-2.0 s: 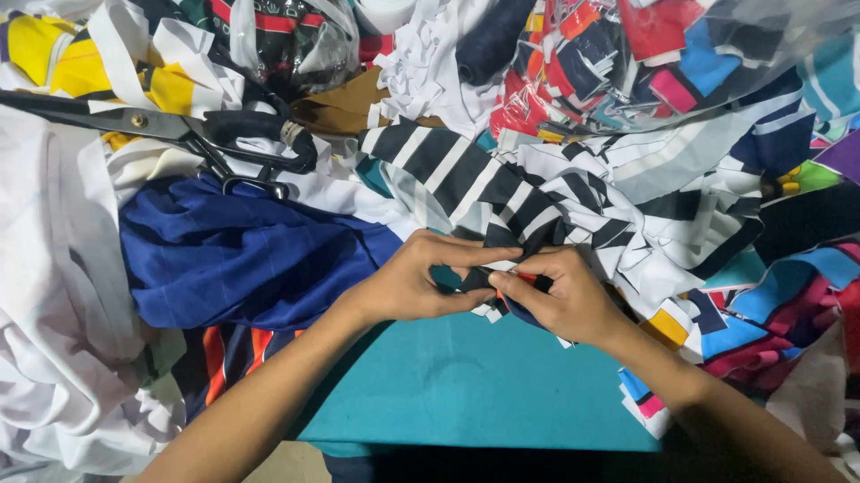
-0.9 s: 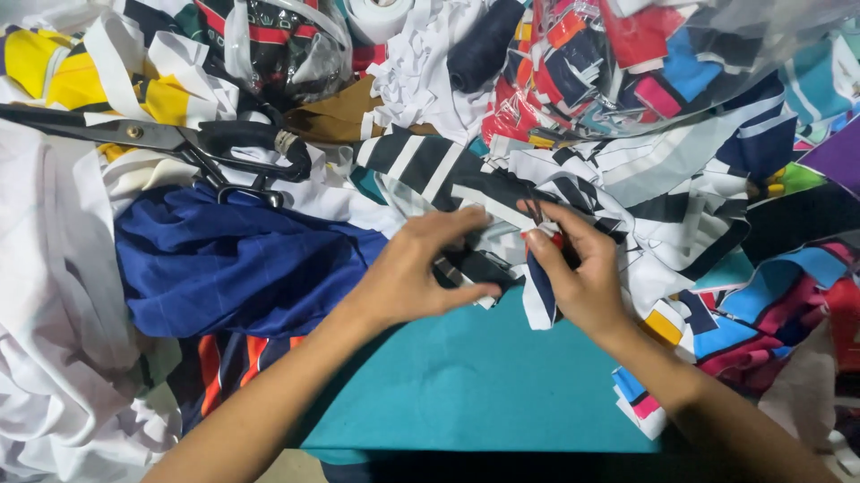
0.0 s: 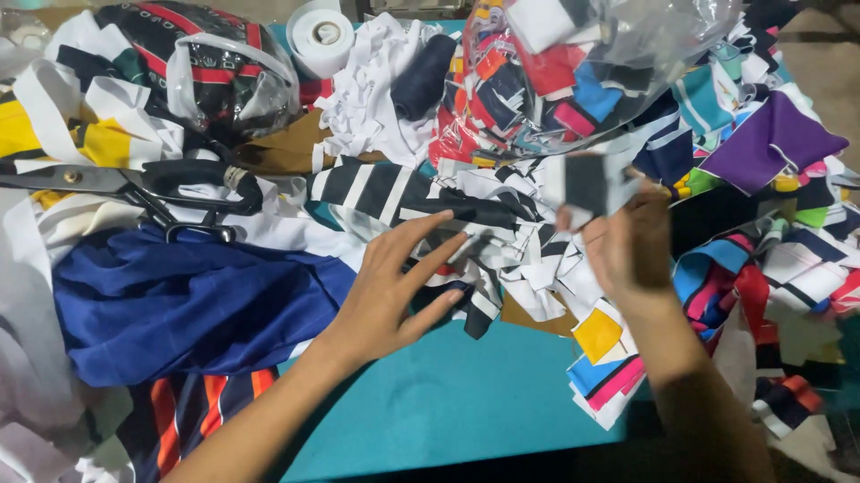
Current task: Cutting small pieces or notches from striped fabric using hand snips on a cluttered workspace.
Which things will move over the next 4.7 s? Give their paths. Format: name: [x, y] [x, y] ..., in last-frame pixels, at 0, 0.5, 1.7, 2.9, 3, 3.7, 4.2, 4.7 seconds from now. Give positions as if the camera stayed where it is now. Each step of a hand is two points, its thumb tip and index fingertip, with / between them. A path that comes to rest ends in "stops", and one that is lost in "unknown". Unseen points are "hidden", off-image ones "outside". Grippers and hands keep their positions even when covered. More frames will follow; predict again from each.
black and white striped fabric: [410, 204] [398, 199] [407, 208] [432, 239] [425, 220] [407, 277] [383, 261] [403, 265]
orange hand snips with cloth wrap: [443, 271] [443, 271] [509, 235] [531, 225] [545, 221] [495, 294] [480, 266] [494, 270]
left hand: [462, 291]/[469, 237] [457, 281]/[457, 235] [405, 244]/[402, 235] [352, 184]/[373, 220] [348, 180]/[369, 221] [367, 211]/[375, 194] [367, 216]/[308, 163] [432, 301]/[446, 239]
right hand: [600, 172]/[581, 163] [550, 223]/[548, 165] [482, 240]/[495, 199] [509, 211]/[512, 229] [521, 204]/[512, 223] [470, 316]/[439, 308] [450, 264]/[453, 248] [458, 269]/[462, 255]

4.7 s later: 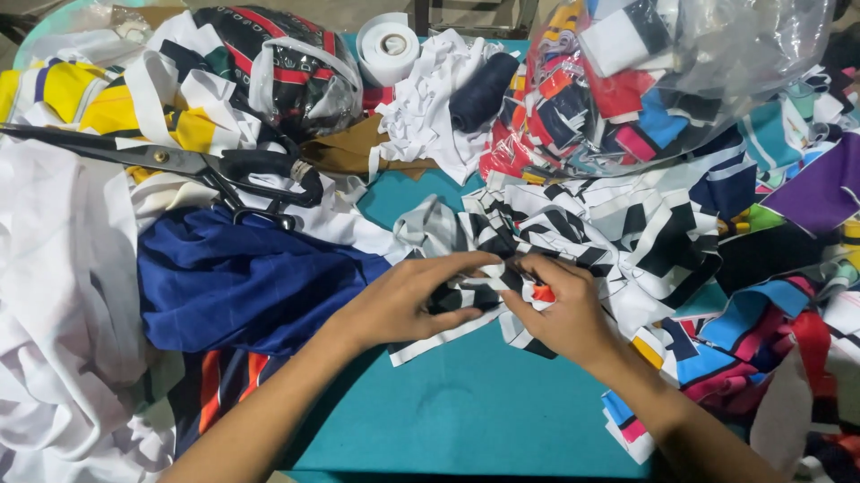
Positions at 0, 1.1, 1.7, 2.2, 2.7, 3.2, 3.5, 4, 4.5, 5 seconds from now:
black and white striped fabric: [450, 275] [463, 256] [463, 231] [424, 217] [405, 214] [400, 208] [395, 208] [400, 209] [411, 229] [411, 225]
orange hand snips with cloth wrap: [540, 290] [555, 284] [582, 256] [551, 286] [550, 275] [531, 275] [532, 274] [543, 272] [560, 267] [560, 268]
left hand: [477, 313]/[498, 255] [426, 212]/[451, 204] [431, 228]/[428, 208] [386, 224]/[342, 159] [467, 271]/[478, 259] [434, 242]/[455, 261] [403, 230]/[435, 255] [416, 231]/[442, 260] [505, 358]/[479, 360] [483, 304]/[448, 252]
right hand: [502, 285]/[508, 272] [518, 273]/[530, 265] [544, 247]/[543, 249] [514, 268]/[514, 260] [521, 264]/[536, 242] [502, 281]/[491, 259] [501, 272]/[488, 254] [516, 271]/[499, 268] [542, 262]/[504, 245] [529, 264]/[520, 273]

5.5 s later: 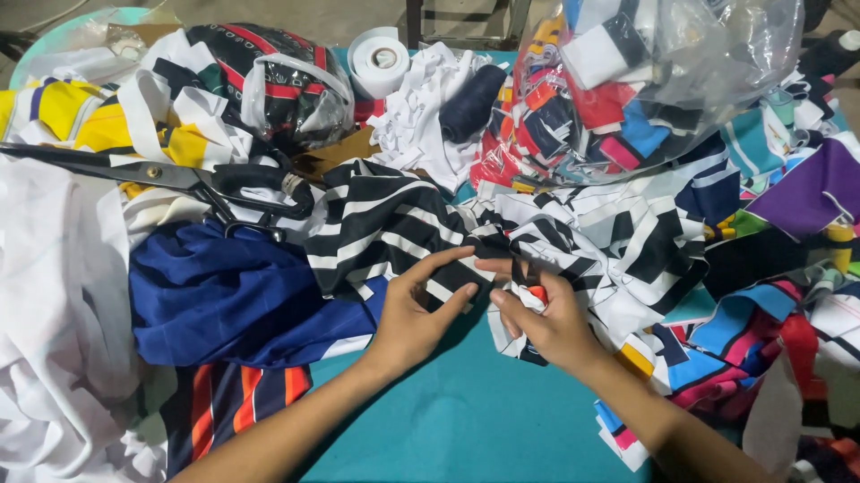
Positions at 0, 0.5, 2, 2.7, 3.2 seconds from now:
orange hand snips with cloth wrap: [532, 288] [512, 288] [492, 304] stops
left hand: [476, 288]/[472, 246] [461, 271]/[446, 216] [461, 284]/[458, 229] [465, 287]/[467, 230] [466, 292]/[468, 236]
right hand: [493, 293]/[481, 270] [513, 283]/[478, 280] [492, 298]/[488, 286] [489, 293]/[483, 323] [485, 294]/[484, 325]

